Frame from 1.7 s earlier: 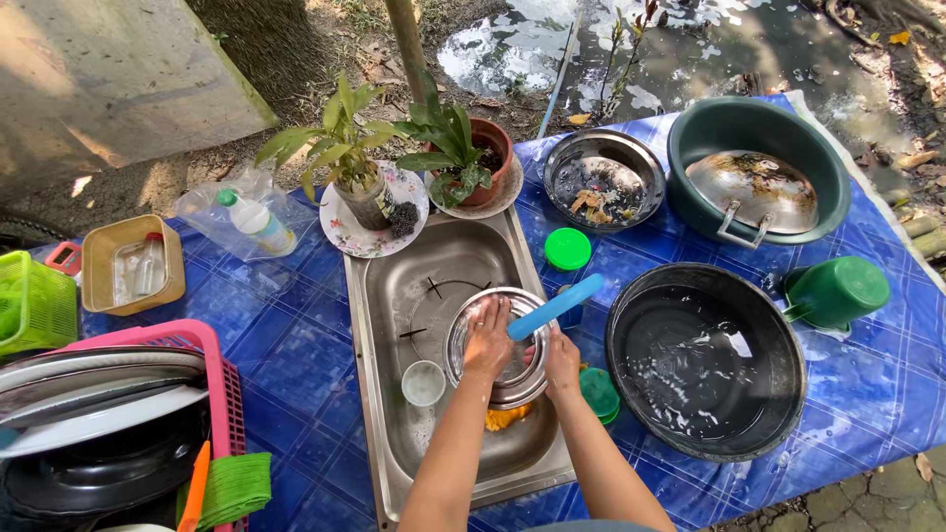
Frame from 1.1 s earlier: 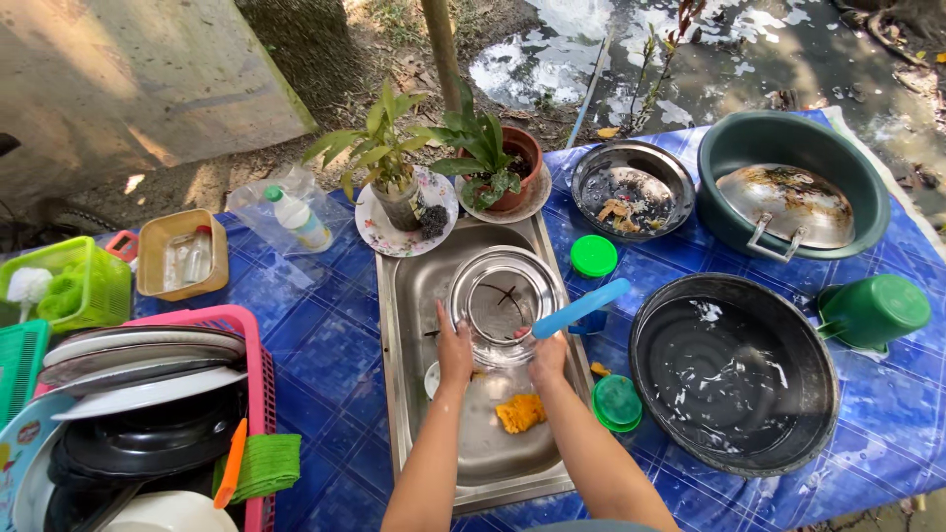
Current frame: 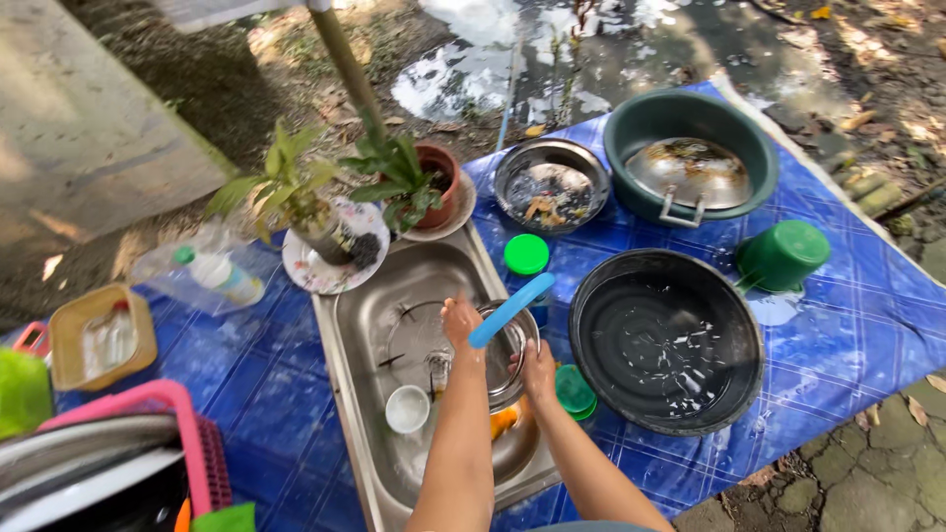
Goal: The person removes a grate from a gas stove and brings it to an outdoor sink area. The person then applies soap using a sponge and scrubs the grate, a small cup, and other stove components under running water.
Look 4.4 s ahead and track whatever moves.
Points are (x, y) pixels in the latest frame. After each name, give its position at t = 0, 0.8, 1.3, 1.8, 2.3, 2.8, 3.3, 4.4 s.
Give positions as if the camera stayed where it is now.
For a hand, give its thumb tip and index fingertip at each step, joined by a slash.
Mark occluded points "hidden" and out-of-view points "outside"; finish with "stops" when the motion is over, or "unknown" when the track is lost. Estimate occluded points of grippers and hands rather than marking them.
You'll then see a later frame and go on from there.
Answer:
round steel-rimmed pot lid: (492, 356) (494, 327) (467, 333) (468, 314) (453, 338) (389, 343) (366, 263) (681, 109)
left hand: (467, 305)/(463, 293) (468, 335)/(455, 306) (418, 334)/(406, 326) (440, 336)/(446, 345) (409, 326)/(409, 321) (351, 315)/(358, 314) (386, 265)/(397, 231) (586, 214)/(592, 204)
right hand: (530, 340)/(523, 344) (548, 325)/(527, 328) (503, 326)/(505, 328) (515, 311)/(507, 312) (492, 337)/(500, 348) (443, 359)/(446, 360) (415, 222)/(408, 219) (647, 128)/(653, 117)

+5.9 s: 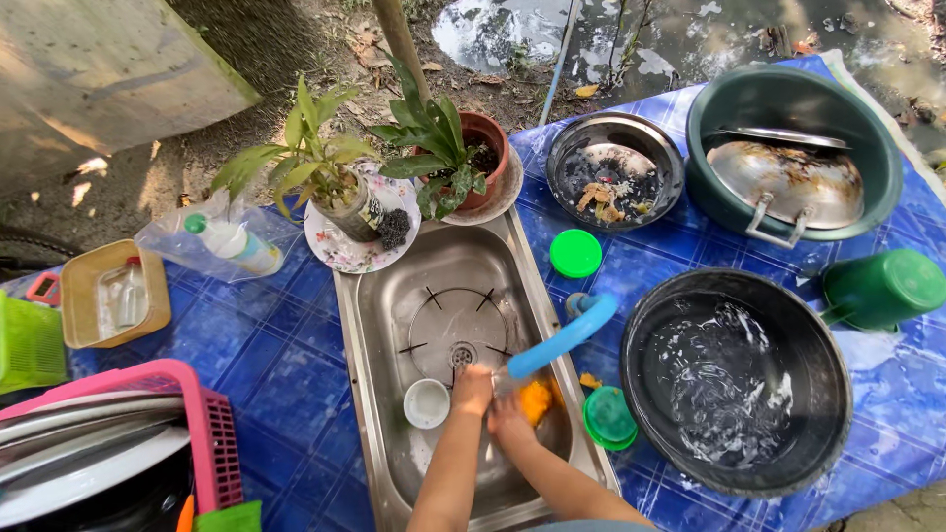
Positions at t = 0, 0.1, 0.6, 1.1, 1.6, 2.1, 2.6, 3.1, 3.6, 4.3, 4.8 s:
small white cup with green label: (427, 403) (427, 403) (427, 403) (427, 403) (427, 403) (427, 403) (461, 367) (470, 365) (496, 328) (470, 340) (447, 383)
yellow-orange sponge: (534, 400) (534, 400) (534, 400) (487, 458) (492, 426) (479, 376) (455, 383) (459, 388) (486, 358) (464, 372) (438, 415)
round black wire stove grate: (457, 335) (457, 335) (473, 316) (443, 360) (456, 375) (447, 370) (497, 330) (505, 327) (515, 323) outside outside
left hand: (490, 371)/(488, 375) (496, 364)/(497, 367) (510, 334)/(506, 325) (439, 379)/(442, 371) (481, 421)/(484, 413) (465, 371)/(481, 362) (467, 390)/(442, 370) (455, 366)/(444, 374) (479, 332)/(474, 343) (455, 345)/(450, 355) (437, 387)/(432, 395)
right hand: (493, 419)/(491, 402) (486, 427)/(473, 404) (495, 411)/(497, 417) (487, 458)/(496, 453) (497, 435)/(501, 434) (473, 359)/(480, 367) (479, 341)/(483, 330) (496, 338)/(492, 330) (473, 354)/(474, 346) (467, 352)/(468, 343) (449, 361)/(445, 359)

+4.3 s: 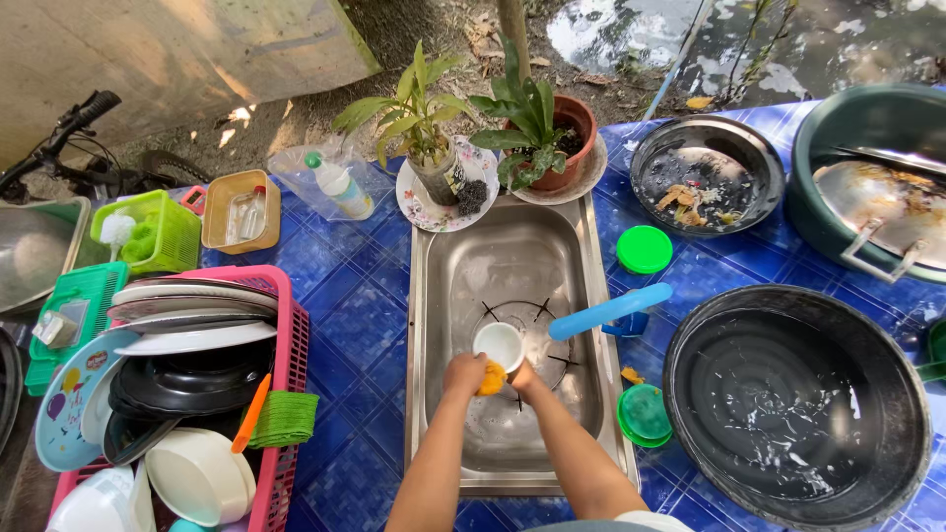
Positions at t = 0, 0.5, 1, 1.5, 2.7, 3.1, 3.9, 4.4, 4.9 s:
small white cup with green label: (498, 347) (464, 409) (462, 437) (440, 442) (445, 469) (441, 477) (441, 493) (456, 490) (466, 504)
yellow-orange sponge: (491, 378) (463, 419) (467, 404) (451, 401) (464, 408) (470, 401) (478, 375) (490, 368) (502, 368)
left hand: (483, 351)/(477, 361) (463, 391)/(457, 399) (454, 386)/(458, 388) (439, 389)/(455, 382) (454, 378)/(467, 376) (459, 379)/(474, 382) (466, 377)/(478, 377) (475, 366)/(476, 358) (489, 365)/(493, 364)
right hand: (495, 359)/(496, 349) (478, 366)/(474, 364) (492, 381)/(486, 379) (461, 406)/(457, 387) (454, 436)/(463, 396) (468, 425)/(464, 411) (485, 378)/(488, 373) (486, 371)/(493, 363) (501, 371)/(509, 356)

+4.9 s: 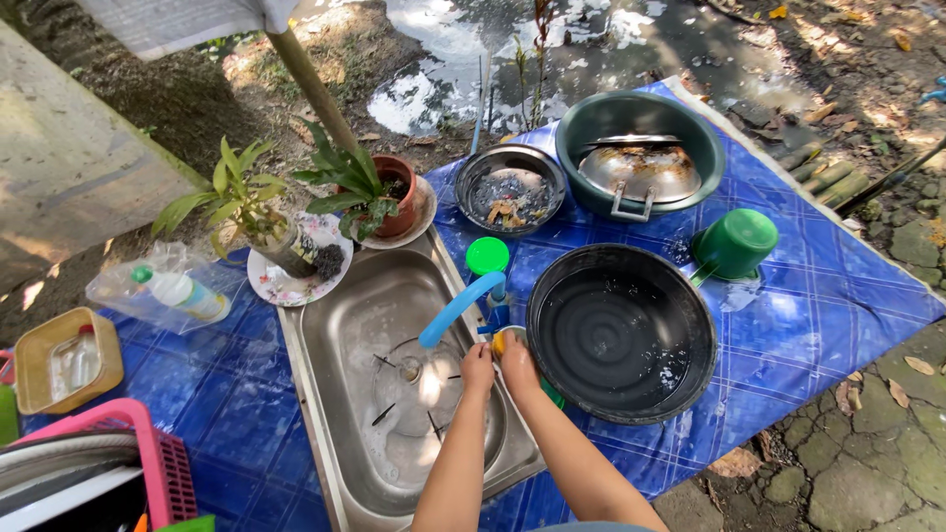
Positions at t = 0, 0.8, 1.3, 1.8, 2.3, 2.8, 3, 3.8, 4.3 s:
small white cup with green label: (511, 344) (497, 358) (566, 340) stops
yellow-orange sponge: (500, 343) (504, 322) (494, 306) (508, 303) (440, 351) (449, 327) (460, 316) (470, 354) (486, 320)
round black wire stove grate: (421, 386) (405, 394) (396, 419) (411, 433) (434, 420) (401, 438) (418, 451) (417, 382) (449, 405)
left hand: (488, 340)/(491, 341) (459, 406)/(452, 398) (434, 379)/(431, 370) (434, 367)/(429, 366) (439, 349)/(448, 342) (457, 347)/(463, 347) (464, 349)/(471, 354) (432, 300)/(444, 301) (483, 340)/(471, 312)
right hand: (500, 344)/(506, 331) (494, 309)/(501, 308) (502, 315)/(503, 304) (516, 300)/(517, 296) (443, 340)/(441, 343) (455, 315)/(452, 315) (463, 300)/(461, 306) (482, 337)/(468, 339) (485, 309)/(481, 306)

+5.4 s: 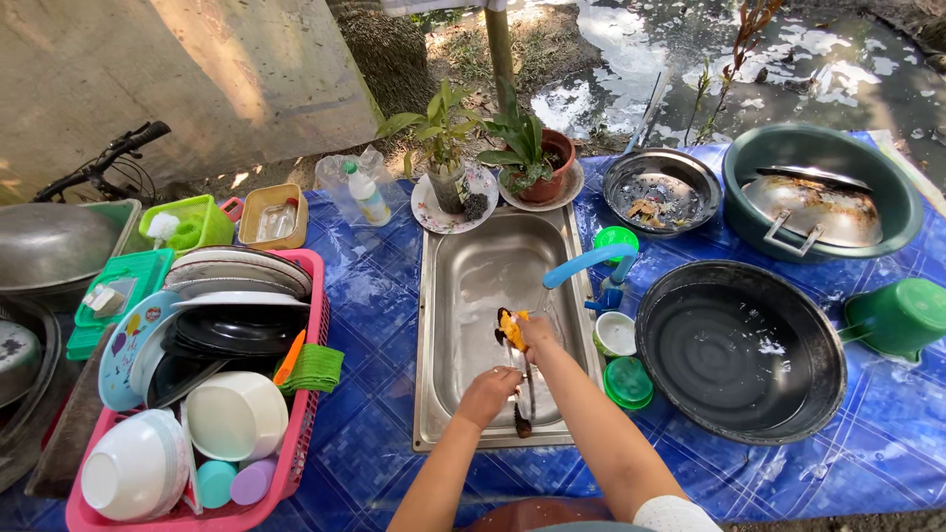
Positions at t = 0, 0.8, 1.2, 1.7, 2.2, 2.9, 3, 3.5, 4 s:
yellow-orange sponge: (513, 328) (511, 381) (512, 353) (529, 347) (515, 348) (513, 357) (514, 355) (504, 364) (511, 352)
round black wire stove grate: (516, 372) (480, 371) (501, 363) (521, 374) (512, 368) (504, 367) (501, 370) (493, 371) (485, 368)
left hand: (512, 385)/(514, 382) (482, 349)/(489, 343) (505, 363)/(506, 346) (525, 359)/(519, 339) (514, 366)/(487, 321) (505, 378)/(480, 324) (510, 382)/(484, 328) (459, 336)/(480, 343) (499, 366)/(502, 367)
right hand: (510, 312)/(508, 317) (520, 359)/(505, 365) (502, 350)/(497, 344) (527, 336)/(524, 337) (510, 333)/(508, 331) (507, 348)/(508, 348) (508, 344)/(509, 344) (511, 340)/(500, 354) (522, 337)/(506, 340)

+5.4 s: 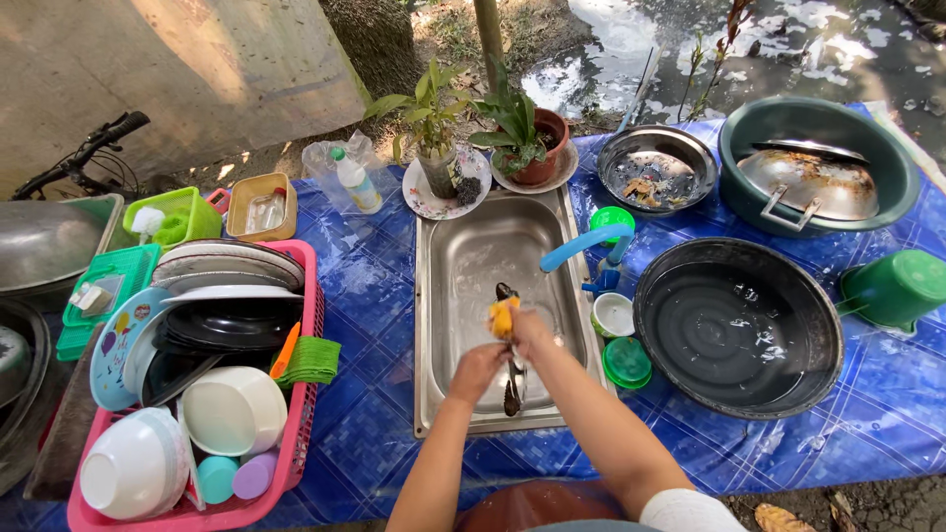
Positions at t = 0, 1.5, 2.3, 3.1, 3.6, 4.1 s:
yellow-orange sponge: (503, 316) (506, 356) (497, 298) (492, 298) (469, 360) (469, 319)
round black wire stove grate: (511, 352) (471, 352) (510, 346) (498, 343) (458, 332) (471, 356)
left hand: (510, 359)/(506, 352) (480, 332)/(484, 334) (511, 356)/(510, 348) (501, 350)/(503, 347) (461, 316)/(469, 316) (481, 348)/(480, 353)
right hand: (507, 307)/(495, 312) (508, 340)/(496, 346) (500, 283)/(484, 286) (497, 285)/(487, 289) (471, 342)/(485, 347) (470, 300)/(465, 311)

